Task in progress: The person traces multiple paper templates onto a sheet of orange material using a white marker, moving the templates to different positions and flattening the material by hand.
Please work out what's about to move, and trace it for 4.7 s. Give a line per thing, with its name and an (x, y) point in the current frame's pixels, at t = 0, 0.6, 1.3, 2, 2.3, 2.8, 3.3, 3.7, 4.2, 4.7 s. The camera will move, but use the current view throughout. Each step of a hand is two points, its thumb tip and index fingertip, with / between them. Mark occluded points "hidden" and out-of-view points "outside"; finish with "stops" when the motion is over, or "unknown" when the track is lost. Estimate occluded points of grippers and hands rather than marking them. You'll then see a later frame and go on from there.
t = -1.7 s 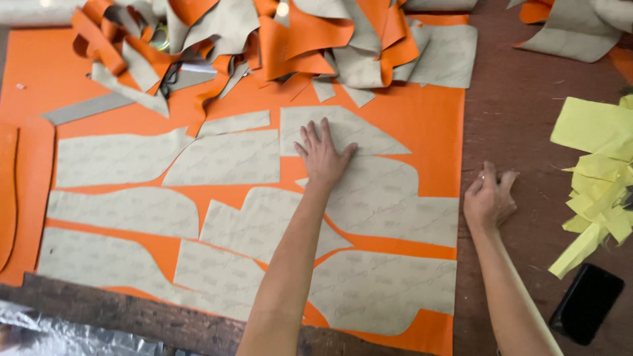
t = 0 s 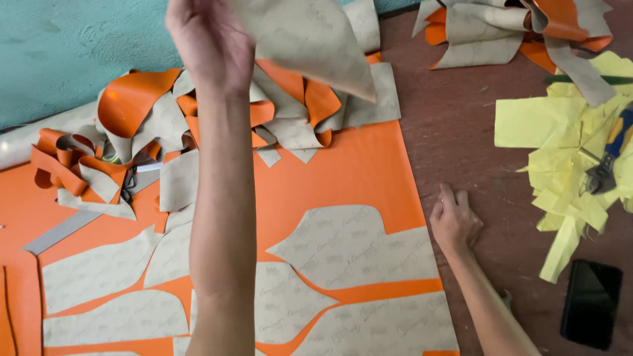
white marker: hidden (447, 224) (381, 195) (434, 190) (447, 209) (445, 201) (373, 239) (317, 269) outside outside
long grey template with rounded shoulder and tab: hidden (288, 204) (294, 200) (321, 206) (291, 207) hidden hidden hidden hidden hidden
left hand: outside (253, 257)/(240, 249) (294, 231)/(288, 215) (325, 219)/(283, 204) (280, 217)/(270, 200) (111, 167)/(109, 177) outside outside (72, 266)/(54, 262) (37, 249)/(35, 237)
right hand: (442, 202)/(443, 185) (447, 224)/(448, 211) (369, 194)/(378, 189) (418, 190)/(420, 188) (442, 209)/(441, 201) (443, 203)/(442, 196) (440, 189)/(438, 184) (310, 270)/(306, 269) outside outside

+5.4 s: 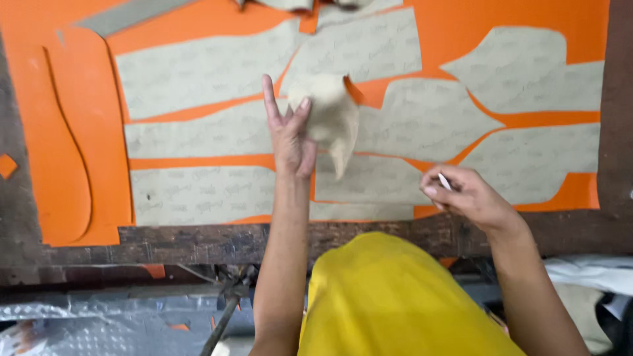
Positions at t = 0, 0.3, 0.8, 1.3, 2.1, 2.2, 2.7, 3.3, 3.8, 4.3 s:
white marker: (444, 182) (430, 175) (396, 170) (409, 150) (354, 156) (359, 172) (478, 200) (509, 213) (536, 212) (434, 156)
small grey and orange template: (326, 114) (295, 72) outside outside stops
long narrow orange template with rounded end: hidden hidden hidden outside (310, 119) (304, 123) (338, 147) (345, 159) (371, 160) (394, 143)
left hand: (308, 109)/(264, 80) (300, 110)/(285, 71) outside outside (296, 115)/(296, 87) (280, 115)/(275, 77) (221, 122)/(201, 102) (209, 132)/(213, 112) (201, 132)/(221, 112) (394, 134)/(396, 108)
right hand: (427, 190)/(424, 189) (414, 180)/(410, 173) (382, 174)/(381, 169) (393, 151)/(392, 151) (335, 168)/(333, 142) (335, 185)/(338, 163) (475, 195)/(466, 188) (484, 200)/(488, 205) (510, 198)/(519, 199) (411, 135)/(413, 111)

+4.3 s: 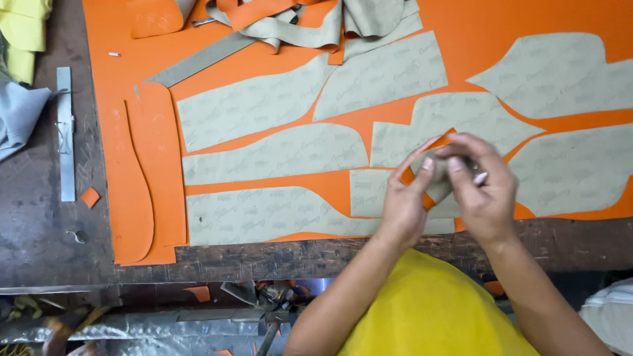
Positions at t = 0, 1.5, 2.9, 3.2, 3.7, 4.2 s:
white marker: (481, 178) (450, 173) (443, 170) (446, 172) (437, 167) (456, 169)
left hand: (437, 161)/(434, 137) outside outside outside outside outside
right hand: (454, 161)/(453, 140) (431, 170)/(431, 161) (425, 170)/(424, 162) (428, 170)/(426, 163) (419, 167)/(417, 159) (439, 166)/(440, 159)

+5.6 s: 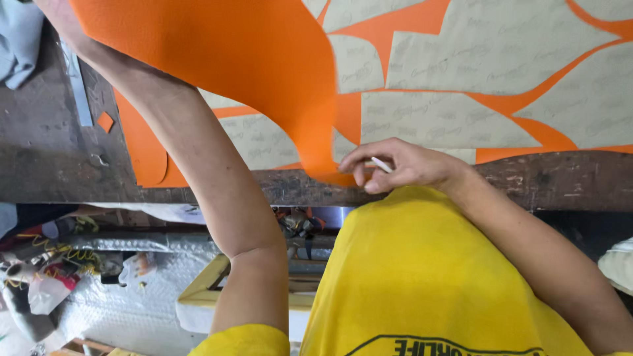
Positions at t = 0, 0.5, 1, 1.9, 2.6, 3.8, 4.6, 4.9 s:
white marker: (382, 165) (353, 105) (417, 151) (489, 109) (480, 109) (589, 200) outside outside
large curved orange and grey template with thin tail: (228, 54) (225, 66) (242, 48) outside outside stops
tapered grey and orange template with pointed tip: hidden hidden hidden hidden outside (482, 125) (479, 155) (482, 168)
left hand: outside (101, 27)/outside (104, 11)/outside outside outside (387, 97)/(361, 44) (333, 119)/(329, 125) (345, 130)/(345, 135)
right hand: (368, 190)/(347, 170) (325, 134)/(327, 74) (399, 157)/(390, 156) (463, 110)/(460, 96) (462, 105)/(461, 98) (580, 170)/(578, 157) (588, 191)/(591, 209) (594, 210)/(603, 223)

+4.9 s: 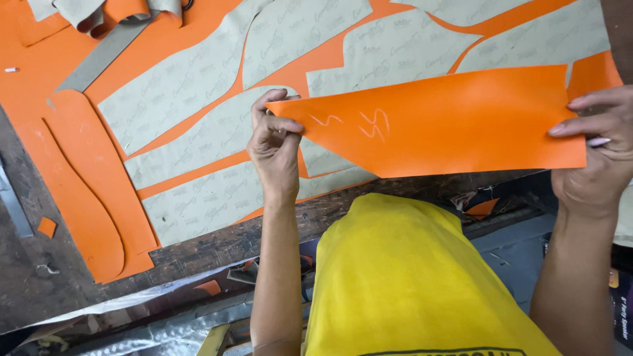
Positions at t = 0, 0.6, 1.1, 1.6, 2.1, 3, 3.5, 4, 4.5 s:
white marker: (597, 141) (617, 158) (608, 155) outside outside outside outside outside hidden
tapered grey and orange template with pointed tip: (435, 122) (485, 144) (504, 138) (547, 56) outside outside outside outside outside
left hand: (300, 127)/(300, 132) (365, 176)/(367, 171) (375, 174)/(374, 169) (427, 86)/(426, 79) outside outside outside outside outside
right hand: (546, 128)/(557, 137) (596, 136)/(609, 127) (585, 131)/(593, 124) (629, 32)/(626, 37) outside outside outside outside outside

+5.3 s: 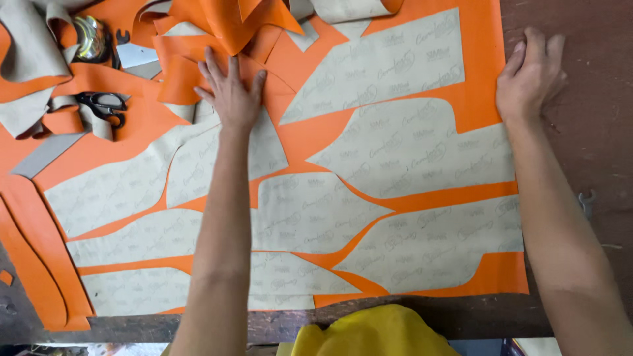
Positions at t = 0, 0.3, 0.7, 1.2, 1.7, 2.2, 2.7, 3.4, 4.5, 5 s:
wide orange template with rounded end: (183, 79) (157, 61) (160, 80) hidden hidden hidden hidden hidden hidden hidden
curved orange template with pointed tip: hidden hidden hidden hidden hidden (264, 14) (328, 45) (325, 36) (272, 82) hidden
heap of orange and grey cut pieces: (232, 25) outside outside outside outside outside outside outside hidden hidden
left hand: (264, 74)/(235, 49) (230, 40)/(203, 6) (209, 71)/(206, 59) outside outside outside outside (267, 21)/(274, 4) (293, 121)/(302, 108) (372, 305)/(382, 294)
right hand: (524, 54)/(528, 38) (525, 55)/(530, 42) (524, 50)/(529, 34) (523, 44)/(533, 24) (522, 38)/(534, 18) (518, 43)/(530, 20) (508, 53)/(520, 28) (510, 52)/(518, 38) unknown

